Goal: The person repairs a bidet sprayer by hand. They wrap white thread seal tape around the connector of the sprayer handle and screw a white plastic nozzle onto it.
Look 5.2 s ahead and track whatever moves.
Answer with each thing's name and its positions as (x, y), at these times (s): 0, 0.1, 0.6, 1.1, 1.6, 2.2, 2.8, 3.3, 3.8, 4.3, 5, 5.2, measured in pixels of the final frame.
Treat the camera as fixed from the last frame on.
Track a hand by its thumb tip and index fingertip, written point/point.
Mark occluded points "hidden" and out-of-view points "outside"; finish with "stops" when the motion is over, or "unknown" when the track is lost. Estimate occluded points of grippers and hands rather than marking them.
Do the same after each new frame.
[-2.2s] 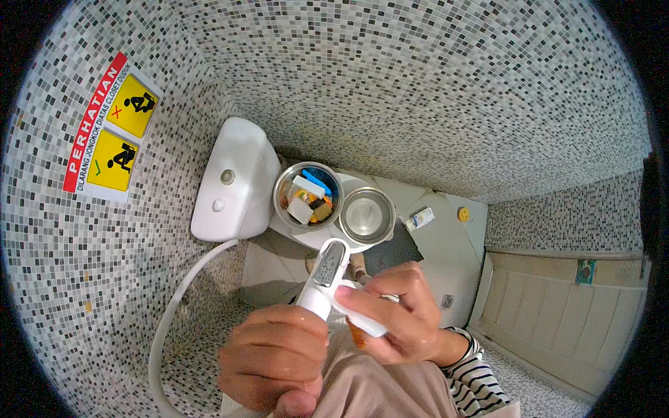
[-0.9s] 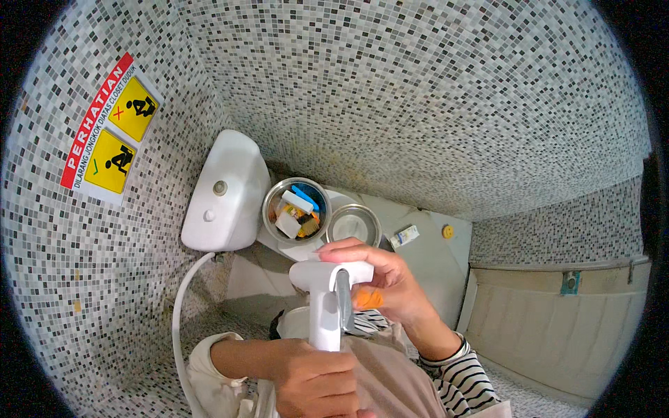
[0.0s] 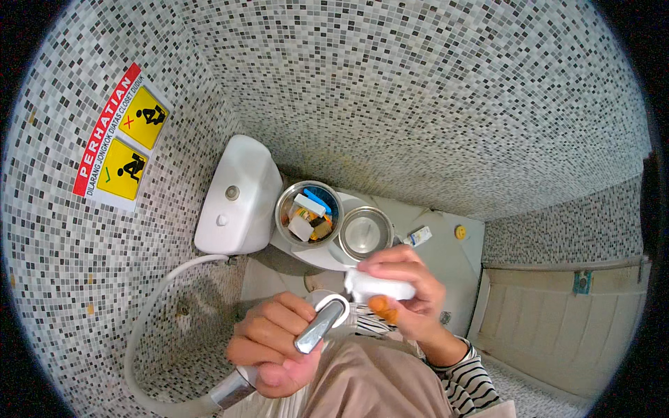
white bidet sprayer with chrome lever and hose: (303, 332) (306, 331) (308, 337) (307, 342) (308, 346) (303, 341) (306, 333) (311, 323) (309, 320) (306, 327) (302, 350) (296, 353)
small white sponge: (378, 286) (394, 292) (356, 316) (357, 319) (366, 319) (378, 320) (364, 308) (347, 307) (344, 299) (356, 304) (369, 320) (367, 324)
left hand: (271, 375)/(280, 360) (277, 370)/(286, 359) (288, 377)/(295, 361) (290, 380)/(293, 366) (290, 390)/(297, 374) (281, 376)/(287, 366) (298, 370)/(295, 356) (307, 365)/(306, 349) (301, 362)/(302, 345) (296, 369)/(299, 353) (292, 390)/(293, 375) (284, 383)/(286, 373)
right hand: (377, 297)/(369, 270) (396, 299)/(387, 274) (373, 357)/(364, 338) (365, 338)/(360, 338) (362, 334)/(353, 321) (375, 321)/(362, 318) (358, 333)/(349, 309) (354, 327)/(347, 303) (349, 316)/(343, 298) (354, 305)/(343, 290) (359, 332)/(343, 326) (358, 340)/(346, 330)

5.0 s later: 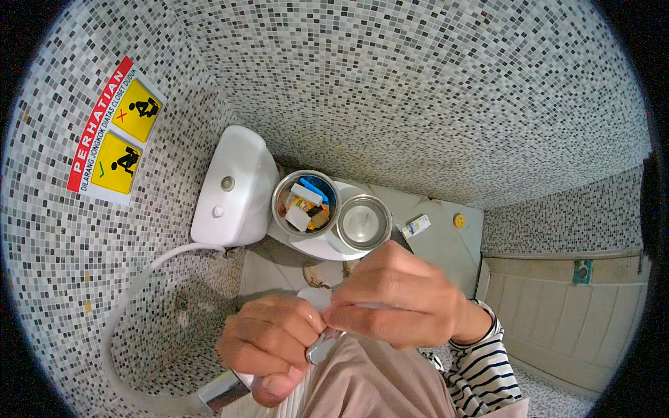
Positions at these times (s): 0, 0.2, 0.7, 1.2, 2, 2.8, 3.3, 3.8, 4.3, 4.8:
white bidet sprayer with chrome lever and hose: (298, 340) (292, 343) (282, 343) (293, 347) (284, 347) (281, 352) (278, 355) (285, 356) (283, 349) (283, 342)
small white sponge: (368, 306) (366, 311) (328, 316) (342, 319) (370, 322) (349, 319) (349, 324) (341, 319) (345, 316) (337, 317)
left hand: (288, 383)/(289, 367) (279, 376)/(282, 365) (249, 373)/(261, 361) (264, 373)/(270, 363) (243, 379)/(260, 370) (243, 375)/(259, 367) (247, 383)/(257, 368) (258, 382)/(266, 370) (252, 375)/(262, 363) (267, 369)/(264, 358)
right hand: (358, 319)/(341, 313) (357, 328)/(344, 317) (351, 340)/(340, 332) (349, 328)/(328, 326) (361, 338)/(346, 317) (343, 340)/(321, 310) (345, 344)/(321, 335) (331, 340)/(322, 308) (343, 344)/(327, 303) (331, 336)/(323, 298)

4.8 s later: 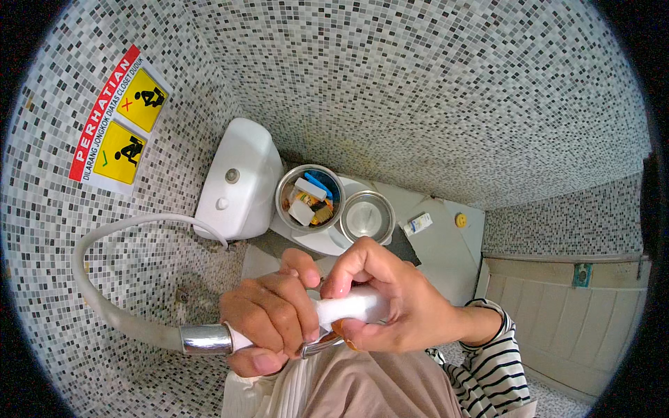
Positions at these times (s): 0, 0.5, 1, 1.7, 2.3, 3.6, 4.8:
white bidet sprayer with chrome lever and hose: (295, 335) (293, 327) (296, 325) (299, 326) (298, 326) (297, 325) (296, 314)
small white sponge: (350, 309) (352, 268) (358, 305) (359, 312) (376, 296) (373, 286) (356, 301)
left hand: (279, 364)/(275, 353) (272, 363)/(273, 349) (276, 363)/(278, 347) (276, 358)/(280, 344) (273, 358)/(278, 347) (266, 351)/(271, 341) (266, 336)/(269, 328)
right hand: (343, 329)/(336, 290) (352, 283)/(348, 239) (345, 334)/(339, 290) (348, 335)/(348, 291) (367, 317)/(373, 269) (367, 301)/(362, 260) (349, 320)/(347, 289)

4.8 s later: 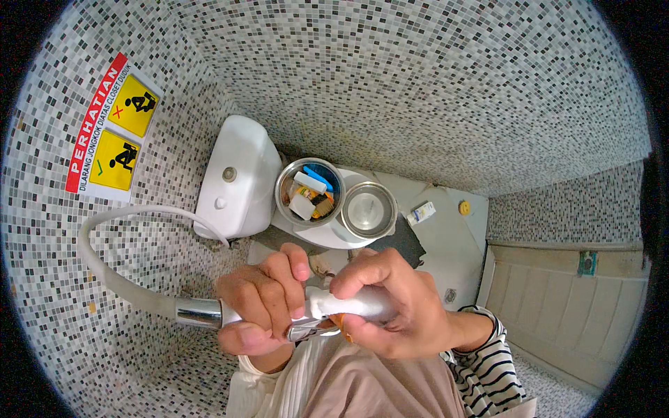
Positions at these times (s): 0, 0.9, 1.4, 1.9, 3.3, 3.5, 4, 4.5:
white bidet sprayer with chrome lever and hose: (287, 319) (283, 303) (290, 255) (294, 225) (276, 258) (274, 257) (270, 226) (285, 201)
small white sponge: (349, 304) (350, 226) (357, 220) (337, 210) (339, 216) (372, 202) (374, 216) (372, 223)
left hand: (256, 342)/(262, 333) (234, 323)/(249, 317) (258, 258)/(261, 265) (239, 202)/(275, 187) (298, 273)/(292, 229) (295, 277)/(290, 227) (291, 222)/(279, 197) (304, 200)/(288, 179)
right hand: (343, 323)/(339, 292) (350, 213)/(340, 198) (362, 224)/(349, 216) (329, 256)/(322, 217) (345, 235)/(331, 208) (372, 204)/(372, 187) (379, 223)/(379, 210) (377, 231)/(374, 220)

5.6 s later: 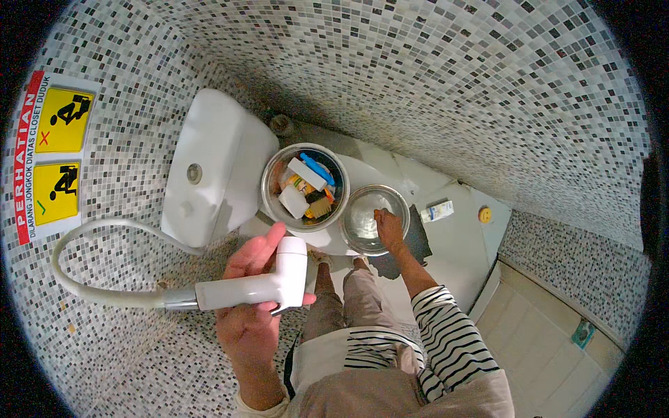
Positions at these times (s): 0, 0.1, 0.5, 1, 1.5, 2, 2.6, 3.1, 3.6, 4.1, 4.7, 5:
white bidet sprayer with chrome lever and hose: (251, 289) (255, 291) (268, 325) (262, 353) (253, 386) outside outside outside outside outside outside outside
small white sponge: (375, 223) (374, 225) (355, 253) (387, 324) (345, 391) outside outside outside outside outside outside outside
left hand: (272, 305)/(259, 237) (274, 308)/(266, 235) (289, 349)/(274, 252) (286, 377)/(258, 270) (285, 410)/(251, 307) outside/(219, 369) outside unknown
right hand: (373, 213)/(379, 216) (376, 214)/(379, 215) (373, 261)/(364, 226) (390, 332)/(389, 316) (338, 399)/(318, 411) outside outside outside outside outside outside outside

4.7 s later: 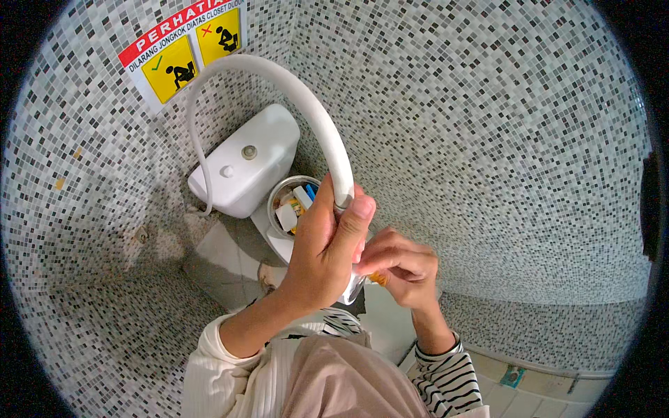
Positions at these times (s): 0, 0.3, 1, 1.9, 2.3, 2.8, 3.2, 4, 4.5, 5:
white bidet sprayer with chrome lever and hose: (348, 270) (346, 263) (338, 258) (332, 279) (331, 278) (312, 274) (313, 276) (309, 270) (312, 266) (316, 266)
small white sponge: (366, 272) (359, 266) (356, 271) (346, 286) (353, 286) (338, 265) (365, 249) (348, 280) (341, 278) (340, 276)
left hand: (363, 198)/(364, 209) (356, 198)/(353, 211) (357, 196)/(347, 208) (320, 194)/(328, 222) (321, 190)/(330, 220) (295, 175)/(306, 204) (319, 183)/(322, 211) (322, 177)/(330, 208) (327, 177)/(332, 209) (333, 182)/(338, 210)
right hand: (371, 272)/(363, 268) (366, 287)/(365, 262) (346, 286)/(350, 252) (349, 287)/(350, 285) (351, 287)/(374, 273) (349, 261)/(358, 251) (374, 257)/(377, 236) (342, 299)/(341, 269) (336, 294)/(332, 266) (331, 291)/(337, 259)

